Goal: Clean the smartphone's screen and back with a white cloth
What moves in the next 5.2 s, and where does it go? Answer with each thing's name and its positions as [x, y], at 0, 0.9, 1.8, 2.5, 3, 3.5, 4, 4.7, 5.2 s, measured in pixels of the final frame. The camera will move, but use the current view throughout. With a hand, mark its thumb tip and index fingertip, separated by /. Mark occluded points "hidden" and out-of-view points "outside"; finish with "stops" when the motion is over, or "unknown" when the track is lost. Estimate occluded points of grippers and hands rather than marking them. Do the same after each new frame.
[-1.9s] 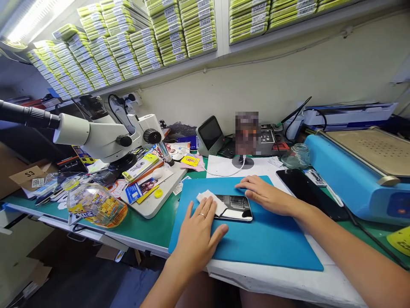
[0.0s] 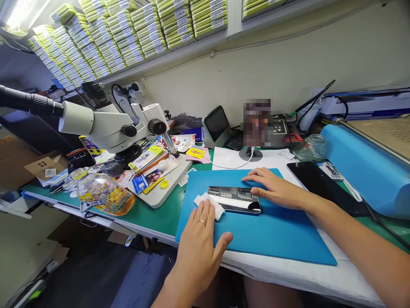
white cloth: [209, 204] [210, 190] [220, 205] [220, 204] [225, 204] [229, 191] [212, 194] [216, 196] [233, 194]
left hand: [228, 230]/[215, 203] [226, 206]/[215, 188] [239, 235]/[228, 204] [240, 229]/[229, 202] [244, 231]/[232, 203] [254, 215]/[235, 190] [232, 216]/[219, 193] [233, 222]/[225, 198] [263, 232]/[241, 196]
right hand: [248, 190]/[239, 182] [249, 191]/[239, 182] [249, 192]/[239, 182] [256, 212]/[239, 184] [257, 218]/[238, 183] [256, 215]/[238, 184] stops

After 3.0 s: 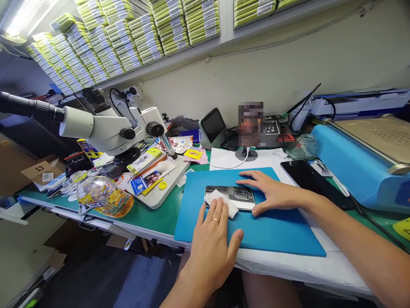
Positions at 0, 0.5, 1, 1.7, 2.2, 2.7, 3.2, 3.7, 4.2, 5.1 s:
white cloth: [221, 202] [225, 189] [209, 193] [213, 195] [229, 193] [234, 193] [208, 203] [200, 194] [201, 199] [201, 195]
left hand: [239, 227]/[228, 201] [249, 211]/[231, 189] [228, 213]/[216, 192] [229, 219]/[222, 196] [257, 228]/[237, 194] [244, 220]/[242, 195] [215, 225]/[214, 200] [207, 206]/[207, 198] [206, 206]/[209, 188] [215, 204]/[211, 181]
right hand: [252, 214]/[234, 182] [251, 212]/[234, 183] [252, 213]/[235, 182] [251, 213]/[234, 181] [249, 211]/[234, 177] [251, 212]/[235, 175] [253, 212]/[236, 176] [253, 212]/[236, 185] [250, 209]/[237, 186] [243, 207]/[233, 181]

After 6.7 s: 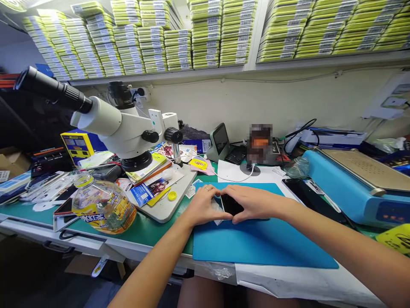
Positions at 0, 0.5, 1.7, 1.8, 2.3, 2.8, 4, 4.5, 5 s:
white cloth: [217, 210] [216, 210] [218, 211] [219, 211] [214, 210] [213, 211] [224, 216] [228, 216] [227, 208]
clear glass screen protector: [243, 204] [241, 205] [276, 189] [271, 191] [254, 191] stops
left hand: [231, 218]/[224, 196] [230, 217]/[223, 197] [232, 225]/[228, 201] [232, 226]/[228, 201] [219, 202]/[220, 198] [213, 216]/[214, 205] [241, 240]/[232, 215] [252, 240]/[236, 213] [252, 229]/[237, 207]
right hand: [232, 222]/[220, 198] [232, 223]/[220, 198] [274, 190]/[273, 164] [274, 185]/[278, 163] [262, 188]/[266, 179] [268, 188]/[267, 184] [267, 187]/[264, 185] [267, 188]/[264, 187] [265, 212]/[259, 195]

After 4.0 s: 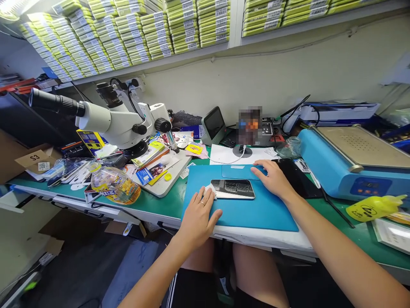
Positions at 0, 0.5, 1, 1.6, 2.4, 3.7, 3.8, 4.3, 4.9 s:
white cloth: [209, 192] [212, 192] [213, 185] [229, 187] [235, 187] [246, 186] [245, 189] [247, 187] [221, 193]
left hand: [220, 209]/[216, 191] [229, 209]/[220, 189] [231, 201]/[222, 184] [255, 211]/[241, 187] [263, 210]/[246, 186] [276, 206]/[253, 182] [274, 211]/[252, 185] [273, 206]/[252, 183] [235, 209]/[224, 187]
right hand: [252, 167]/[252, 166] [252, 168]/[252, 167] [246, 188]/[244, 174] [248, 181]/[244, 183] [249, 178]/[245, 183] [255, 172]/[246, 177] stops

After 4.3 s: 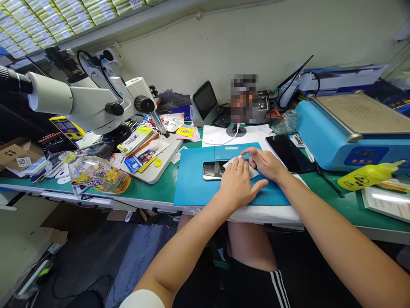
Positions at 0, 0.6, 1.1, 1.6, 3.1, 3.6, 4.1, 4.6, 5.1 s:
white cloth: [241, 166] [214, 175] [213, 173] [220, 168] [210, 171] [209, 169] [207, 169] [206, 168] [211, 167]
left hand: [267, 183]/[246, 162] [229, 189]/[218, 169] [228, 187]/[217, 167] [242, 186]/[224, 163] [226, 187]/[214, 166] [227, 182]/[213, 163] [223, 182]/[211, 164] [222, 180]/[210, 163] [231, 180]/[216, 161]

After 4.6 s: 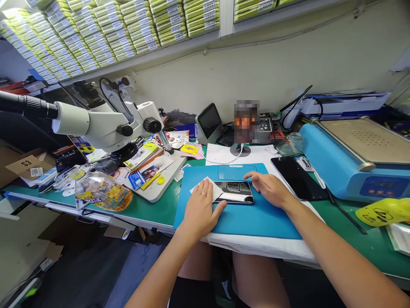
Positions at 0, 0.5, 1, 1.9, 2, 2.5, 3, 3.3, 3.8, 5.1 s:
white cloth: [208, 188] [213, 188] [221, 187] [230, 202] [233, 197] [238, 195] [248, 198] [250, 195] [248, 195] [236, 191]
left hand: [224, 203]/[212, 183] [233, 204]/[218, 182] [243, 204]/[228, 181] [251, 226]/[237, 195] [254, 220]/[240, 191] [265, 215]/[246, 190] [275, 222]/[255, 194] [278, 214]/[256, 189] [274, 214]/[253, 188] [259, 209]/[242, 185]

